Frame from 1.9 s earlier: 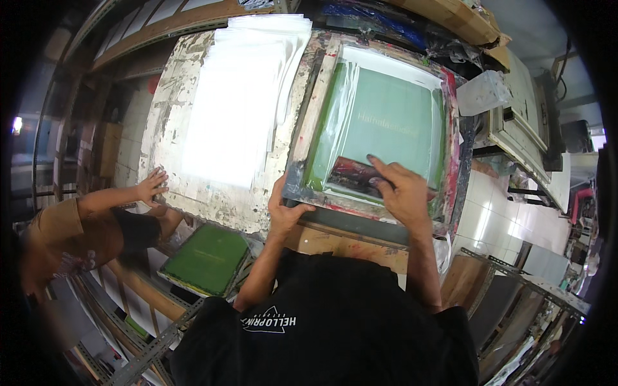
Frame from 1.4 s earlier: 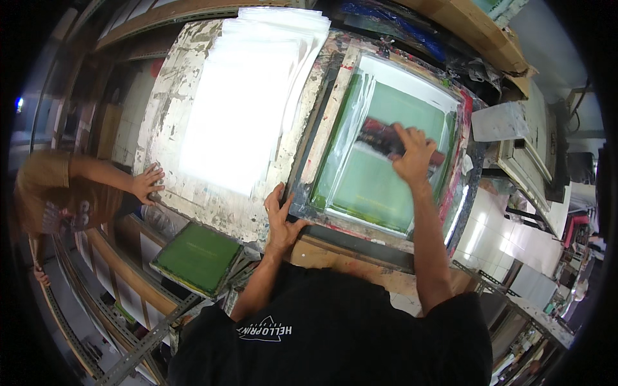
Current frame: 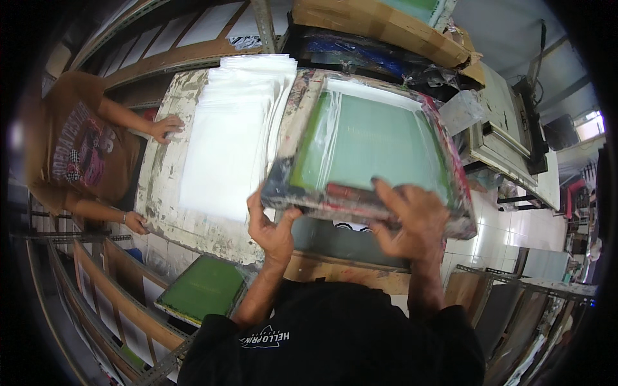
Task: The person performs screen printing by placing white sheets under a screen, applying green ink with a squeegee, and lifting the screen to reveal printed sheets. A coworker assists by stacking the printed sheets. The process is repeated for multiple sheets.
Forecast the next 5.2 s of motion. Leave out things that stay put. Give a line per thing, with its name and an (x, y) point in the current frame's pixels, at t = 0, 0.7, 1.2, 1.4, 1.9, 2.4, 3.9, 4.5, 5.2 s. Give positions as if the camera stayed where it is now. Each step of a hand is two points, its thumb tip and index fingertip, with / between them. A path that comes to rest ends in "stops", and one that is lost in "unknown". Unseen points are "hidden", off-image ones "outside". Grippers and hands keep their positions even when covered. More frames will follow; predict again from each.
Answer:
wooden printing screen with green mesh: (369, 147) (396, 55) (377, 59) (383, 64) (379, 65) (376, 67) (405, 69) (393, 76) (363, 162)
red ink-stained squeegee: (377, 201) (410, 16) (413, 17) (418, 20) (426, 23) (417, 17) hidden hidden (363, 215)
translucent white sheet: hidden (362, 168) (316, 164) (253, 171) (174, 192) (174, 192) hidden hidden hidden
translucent white sheet: hidden hidden hidden hidden hidden (221, 159) hidden (368, 165) hidden
left hand: (300, 208)/(265, 183) (334, 119)/(330, 116) (247, 139)/(247, 139) (190, 169)/(190, 169) (224, 189)/(216, 182) (255, 183)/(253, 181) unknown
right hand: (379, 222)/(378, 183) (407, 37)/(419, 23) (429, 37)/(430, 13) (427, 33)/(434, 12) (436, 36)/(439, 17) (430, 35)/(430, 18) (409, 35)/(433, 21) (414, 45)/(424, 35) (357, 224)/(352, 197)

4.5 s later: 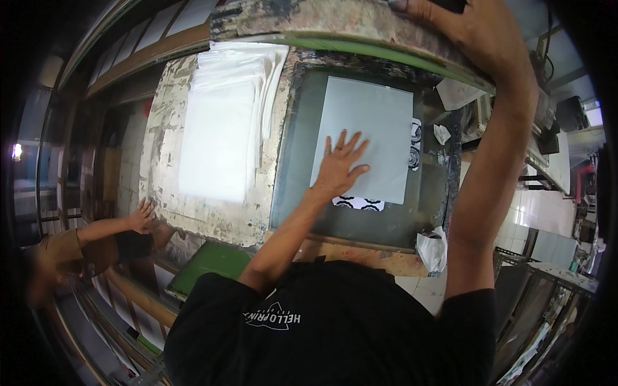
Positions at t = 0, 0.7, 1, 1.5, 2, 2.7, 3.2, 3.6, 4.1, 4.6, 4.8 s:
wooden printing screen with green mesh: (377, 41) (362, 136) (360, 135) (358, 143) (361, 139) (369, 83) (374, 10) (360, 19) (365, 31) (370, 36) (368, 37)
red ink-stained squeegee: hidden (362, 192) (365, 153) (379, 71) (378, 95) (385, 58) outside outside outside stops
translucent white sheet: (364, 140) hidden hidden hidden hidden (362, 150) (364, 139) (341, 129) (219, 159) (159, 211) (159, 211)
left hand: (368, 170)/(366, 141) (310, 216)/(283, 187) (306, 218)/(284, 193) (305, 223)/(284, 197) (306, 221)/(282, 195) (279, 116)/(244, 103) (335, 95)/(329, 91) (283, 97)/(282, 99) (171, 185)/(173, 186) (247, 181)/(242, 177) (234, 171)/(231, 169)
right hand: (396, 2)/outside (357, 201)/(351, 173) (363, 165)/(358, 136) (377, 83)/(371, 57) (375, 100)/(363, 84) (399, 98)/(404, 32) outside outside outside stops

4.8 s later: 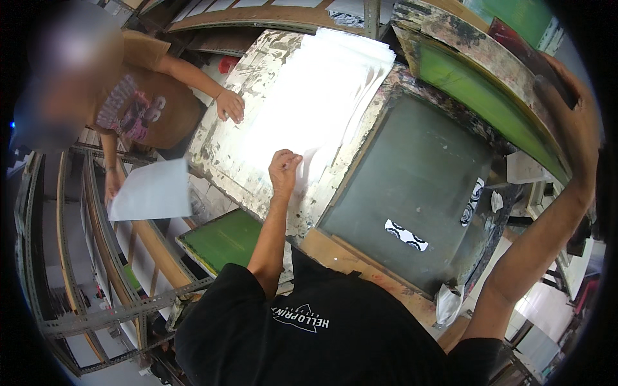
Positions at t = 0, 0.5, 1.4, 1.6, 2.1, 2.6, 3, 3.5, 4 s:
wooden printing screen with green mesh: (483, 96) (492, 96) (508, 108) (509, 109) (453, 166) (431, 175) (426, 178) (426, 178) (431, 177)
red ink-stained squeegee: (529, 56) (546, 71) hidden hidden (459, 189) (416, 221) (451, 156) (471, 121) (443, 185)
translucent white sheet: (290, 125) (372, 159) (431, 179) (431, 179) (424, 224) stops
left hand: (301, 159)/(299, 156) (387, 196)/(389, 172) (426, 230)/(443, 212) (427, 231)/(444, 212) (383, 196)/(340, 128) (352, 228)/(343, 196) (348, 231)/(340, 201) (349, 232)/(341, 201) (352, 229)/(337, 197)
right hand: (536, 80)/(543, 58) (531, 79)/(535, 64) (530, 74)/(537, 71) (521, 78)/(532, 67) (465, 210)/(477, 176) (406, 232)/(413, 202) (444, 166)/(450, 137) (465, 123)/(464, 100) (443, 190)/(437, 169)

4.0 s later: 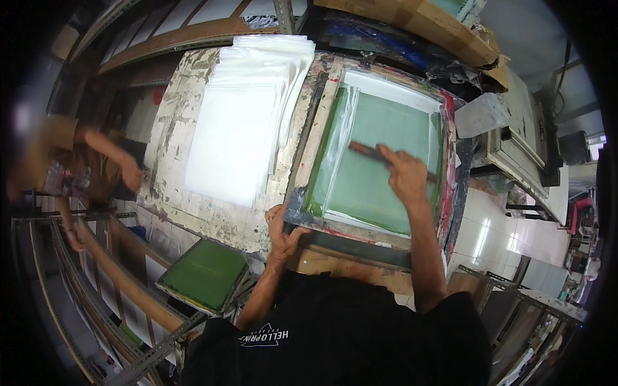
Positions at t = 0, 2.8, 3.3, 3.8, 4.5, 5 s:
wooden printing screen with green mesh: (377, 156) hidden (416, 49) (424, 54) (442, 63) (439, 63)
red ink-stained squeegee: (391, 161) hidden outside (464, 4) hidden hidden
translucent white sheet: hidden (230, 143) (230, 143) (237, 143) (374, 152) (378, 157)
left hand: (311, 229)/(288, 202) (253, 184)/(247, 179) (257, 180)/(250, 174) (279, 179)/(275, 171) (394, 199)/(406, 179) (398, 208)/(411, 188)

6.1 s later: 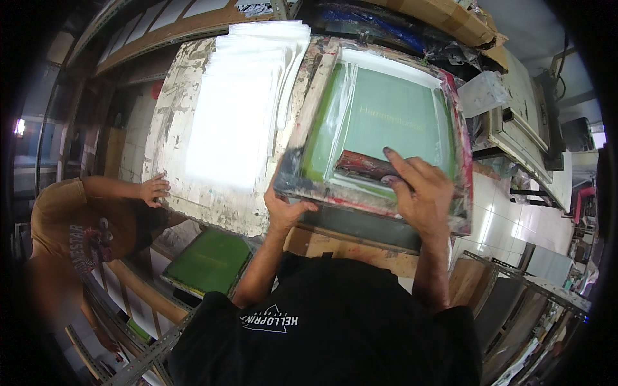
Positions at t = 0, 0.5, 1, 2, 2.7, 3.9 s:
wooden printing screen with green mesh: (380, 130) (375, 134) (372, 140) (384, 125) (431, 12) (402, 30)
red ink-stained squeegee: (388, 172) (380, 161) (399, 72) (398, 189) outside outside
translucent white sheet: hidden hidden hidden hidden (378, 139) (205, 157)
left hand: (315, 205)/(291, 166) (313, 211)/(294, 184) (314, 214)/(294, 187) (315, 196)/(277, 165) (348, 87)/(344, 79) (169, 170)/(159, 177)
right hand: (392, 180)/(389, 152) (376, 174)/(373, 145) (395, 81)/(392, 55) (386, 203)/(386, 165) outside (456, 0)/outside

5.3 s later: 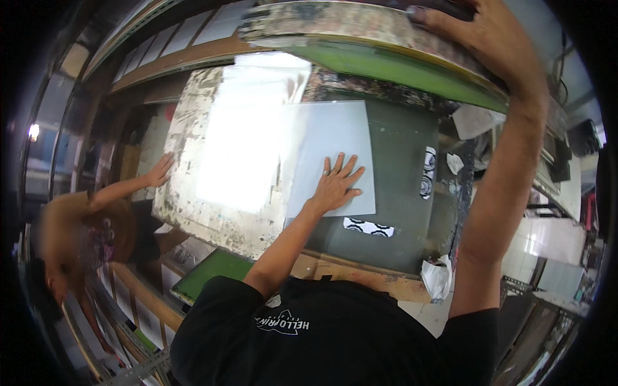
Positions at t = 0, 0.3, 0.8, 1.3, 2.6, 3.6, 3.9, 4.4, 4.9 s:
wooden printing screen with green mesh: (401, 56) (416, 62) (411, 65) (406, 65) (374, 163) (375, 163) (377, 160) (408, 65) (404, 49)
red ink-stained squeegee: (435, 5) hidden hidden hidden (391, 146) (394, 148) (386, 214) (413, 18) hidden
translucent white sheet: (328, 159) (376, 158) (379, 164) (379, 165) hidden hidden hidden (388, 161) (384, 158)
left hand: (360, 194)/(362, 169) (401, 201)/(407, 178) (403, 214)/(411, 189) (404, 209)/(412, 184) (316, 239)/(297, 213) (315, 238)/(293, 213) (312, 229)/(282, 204) (336, 103)/(323, 90) (352, 118)/(348, 115)
right hand: (412, 19)/(428, 2) (413, 19)/(433, 3) (407, 21)/(427, 8) (405, 31)/(426, 8) (387, 158)/(385, 130) (392, 151)/(381, 133) (381, 221)/(374, 194) (411, 48)/(424, 18) (409, 10)/(433, 12)

